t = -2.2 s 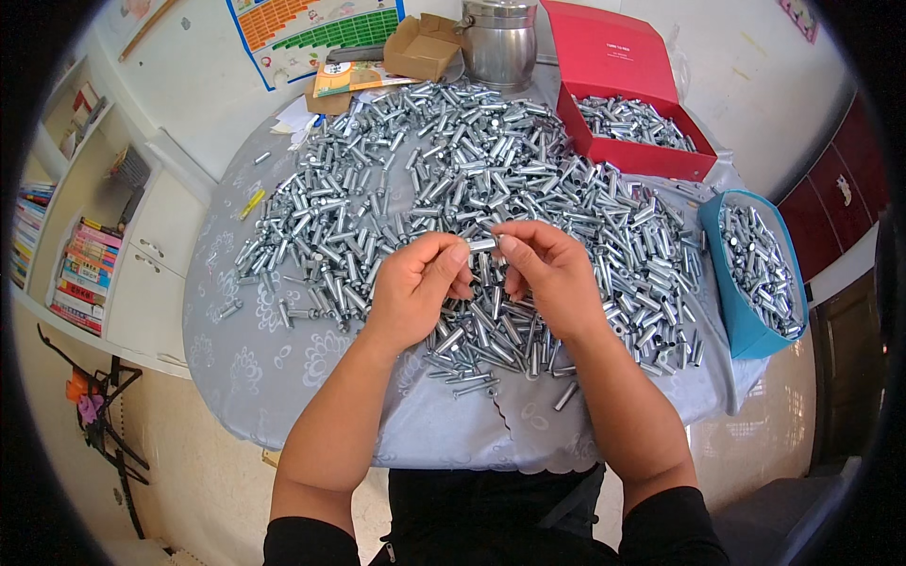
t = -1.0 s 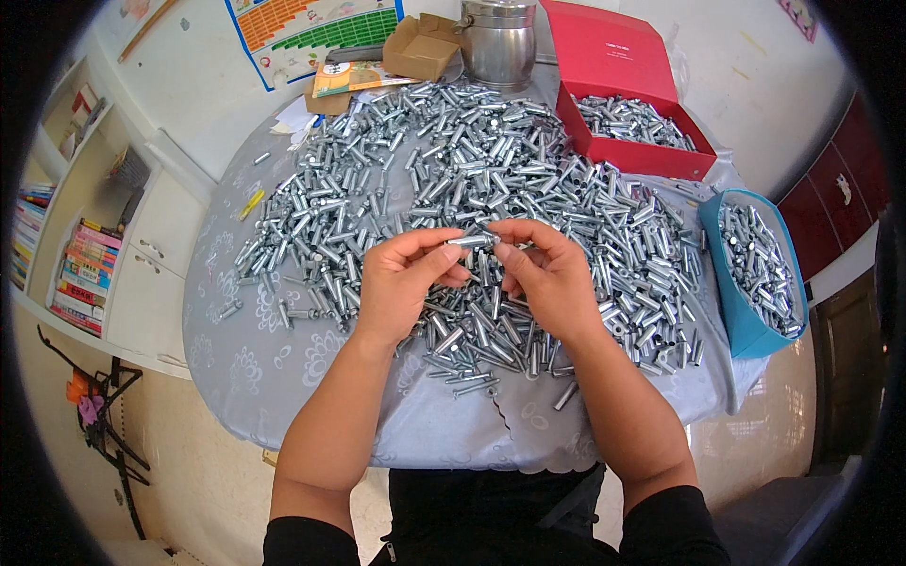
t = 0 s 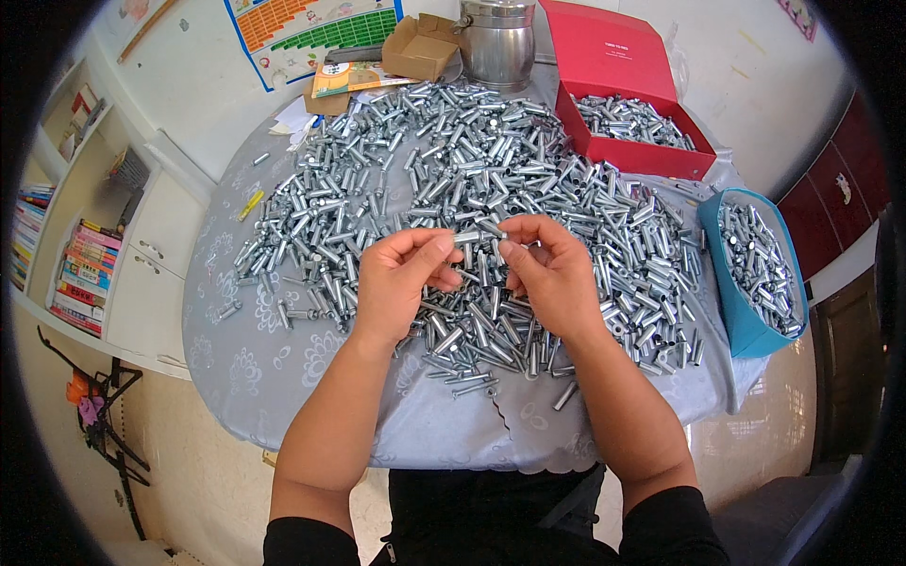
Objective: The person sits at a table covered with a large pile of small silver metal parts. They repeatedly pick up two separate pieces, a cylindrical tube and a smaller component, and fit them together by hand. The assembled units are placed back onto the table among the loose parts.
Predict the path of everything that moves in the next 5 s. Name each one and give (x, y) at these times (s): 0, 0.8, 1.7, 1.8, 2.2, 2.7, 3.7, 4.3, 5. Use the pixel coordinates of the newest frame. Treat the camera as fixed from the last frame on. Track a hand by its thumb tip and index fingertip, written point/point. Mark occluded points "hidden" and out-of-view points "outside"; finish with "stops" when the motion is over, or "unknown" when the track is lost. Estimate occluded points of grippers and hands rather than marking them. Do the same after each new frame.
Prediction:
silver metal sleeve bolt: (466, 238) (479, 249) (427, 224) (377, 215) hidden hidden hidden hidden hidden
silver metal sleeve bolt: hidden hidden hidden hidden hidden (430, 237) (476, 246) stops
left hand: (446, 242)/(451, 233) (456, 251)/(463, 239) (420, 227)/(424, 215) (372, 215)/(374, 202) (398, 253)/(390, 226) (414, 232)/(422, 223) (453, 247)/(458, 235) (455, 249)/(461, 241) (448, 246)/(454, 237)
right hand: (503, 250)/(502, 227) (488, 267)/(492, 236) (510, 241)/(506, 240) (528, 232)/(521, 230) (539, 223)/(539, 194) (528, 225)/(520, 213) (496, 246)/(490, 242) (496, 245)/(487, 239) (494, 252)/(488, 251)

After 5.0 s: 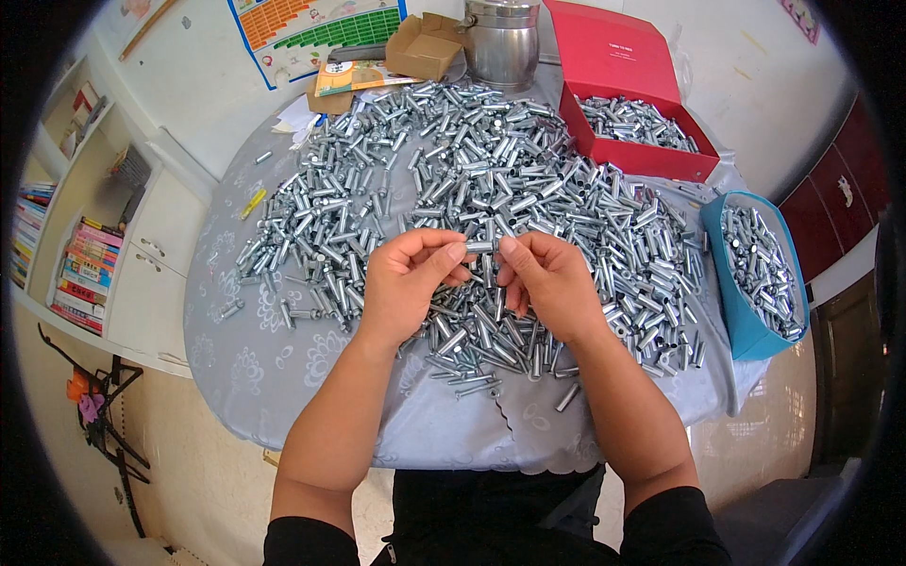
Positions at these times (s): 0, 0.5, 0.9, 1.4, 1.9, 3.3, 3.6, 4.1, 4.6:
silver metal sleeve bolt: hidden hidden hidden hidden hidden hidden hidden (394, 261) (401, 234)
left hand: (456, 248)/(462, 239) (457, 249)/(462, 241) (456, 249)/(463, 241) (446, 239)/(453, 237) (444, 240)/(454, 232) (379, 232)/(375, 219) (389, 263)/(394, 247) (388, 267)/(393, 251) (418, 238)/(413, 219)
right hand: (502, 253)/(496, 252) (506, 244)/(498, 246) (504, 248)/(497, 242) (511, 244)/(508, 226) (498, 257)/(504, 225) (566, 215)/(576, 188) (549, 221)/(542, 205) (543, 225)/(534, 214) (538, 224)/(527, 218)

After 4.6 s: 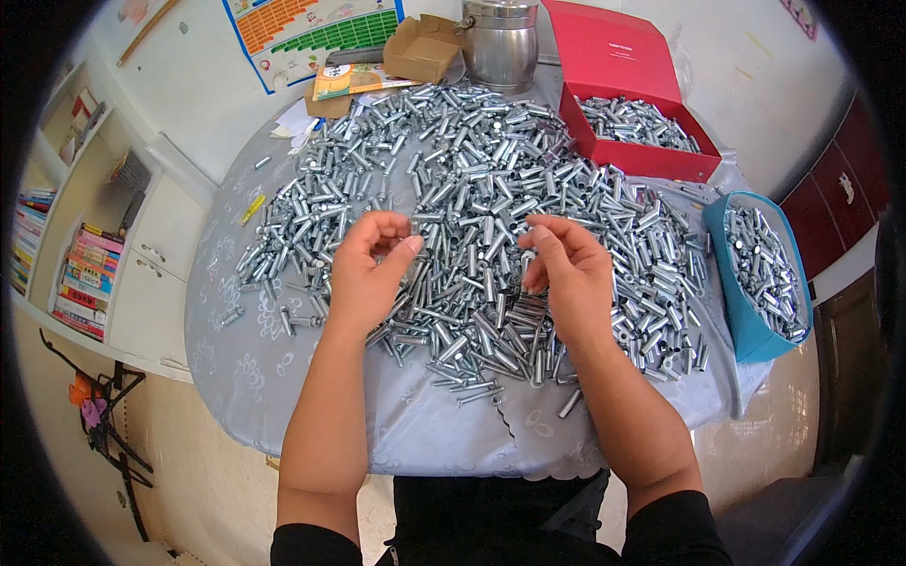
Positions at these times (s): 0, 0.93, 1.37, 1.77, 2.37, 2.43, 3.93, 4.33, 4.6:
silver metal sleeve bolt: (402, 241) (484, 261) (484, 262) (488, 266) (480, 258) (474, 257) (485, 254) stops
left hand: (419, 244)/(414, 225) (465, 263)/(470, 254) (463, 264)/(466, 253) (472, 276)/(475, 260) (455, 254)/(465, 267) (450, 250)/(460, 267) unknown
right hand: (541, 229)/(529, 223) (509, 252)/(503, 259) (509, 250)/(503, 271) (516, 244)/(512, 292) (503, 260)/(502, 265) (500, 261)/(499, 260) stops

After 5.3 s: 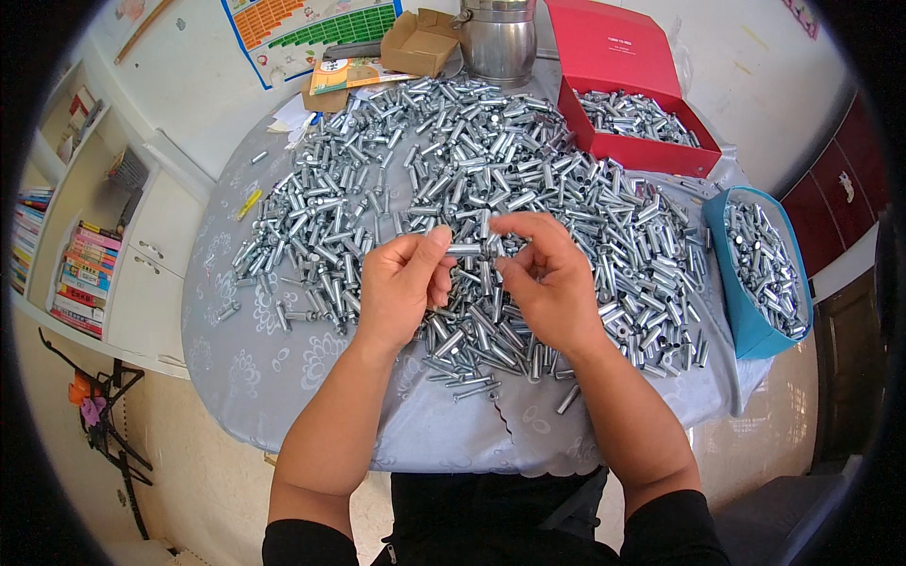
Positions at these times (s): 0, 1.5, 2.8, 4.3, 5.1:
silver metal sleeve bolt: hidden hidden hidden (430, 231) (477, 252)
left hand: (441, 231)/(448, 265) (446, 236)/(448, 267) (453, 251)/(461, 244) (429, 249)/(426, 231) (460, 259)/(468, 237)
right hand: (503, 259)/(498, 241) (493, 271)/(493, 246) (502, 246)/(499, 231) (522, 230)/(511, 232) (497, 248)/(495, 253)

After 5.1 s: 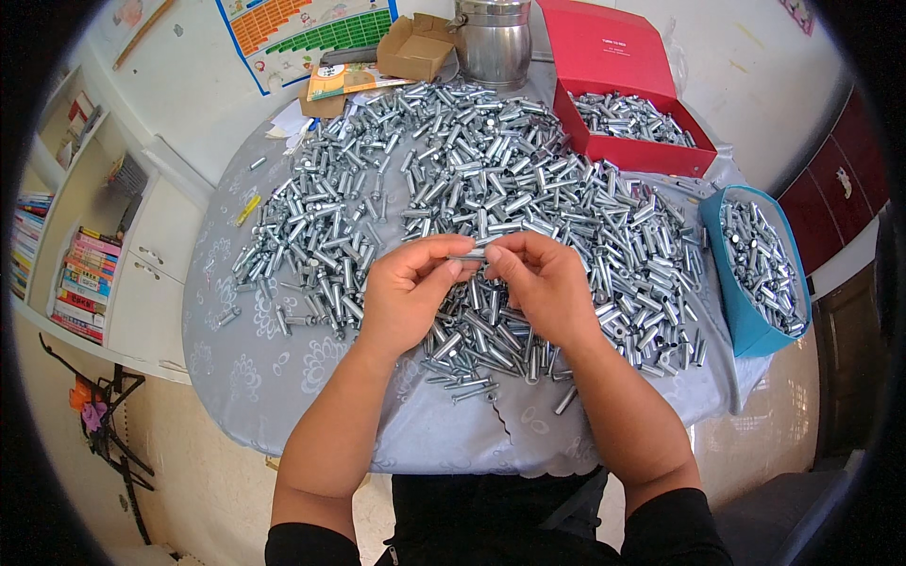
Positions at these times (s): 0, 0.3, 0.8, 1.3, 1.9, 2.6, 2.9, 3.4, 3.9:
left hand: (457, 262)/(465, 240) (459, 261)/(468, 243) (450, 247)/(462, 246) stops
right hand: (494, 251)/(492, 255) (504, 244)/(501, 250) (497, 258)/(491, 243) (501, 246)/(494, 243) (496, 254)/(491, 245) (500, 246)/(493, 244) (500, 245)/(492, 243) (500, 247)/(492, 246) (493, 267)/(493, 230)

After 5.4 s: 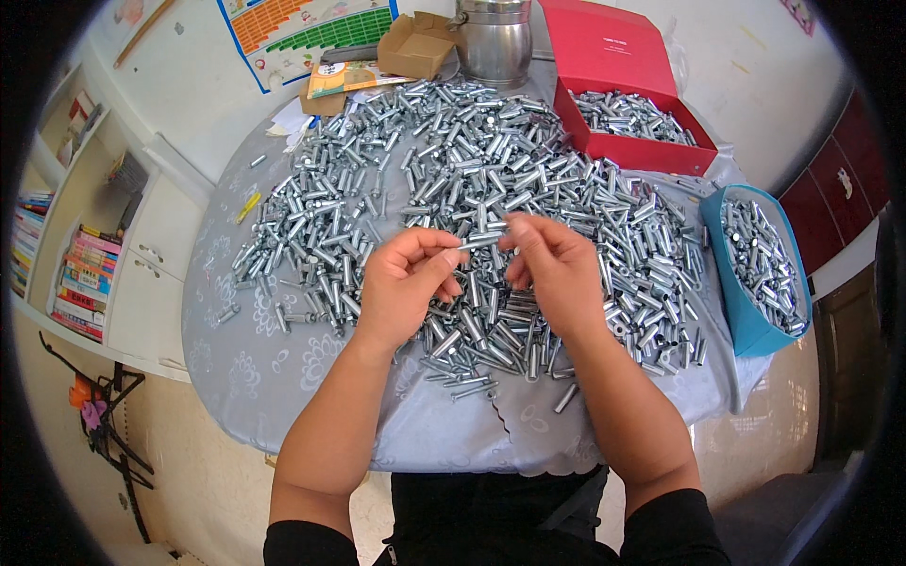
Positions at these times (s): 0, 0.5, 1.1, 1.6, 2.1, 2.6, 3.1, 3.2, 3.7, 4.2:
silver metal sleeve bolt: hidden hidden hidden hidden (449, 231) (471, 246) stops
left hand: (452, 253)/(457, 244) (387, 229)/(388, 210) (421, 230)/(425, 200) (414, 251)/(414, 240) (443, 231)/(444, 213) (454, 251)/(458, 232) (450, 251)/(458, 242) stops
right hand: (519, 228)/(515, 216) (545, 218)/(541, 212) (533, 226)/(528, 211) (525, 231)/(519, 219) (506, 243)/(495, 237) (501, 247)/(490, 258) (497, 255)/(491, 237) (498, 255)/(492, 240) (498, 248)/(492, 239) (500, 248)/(492, 242)

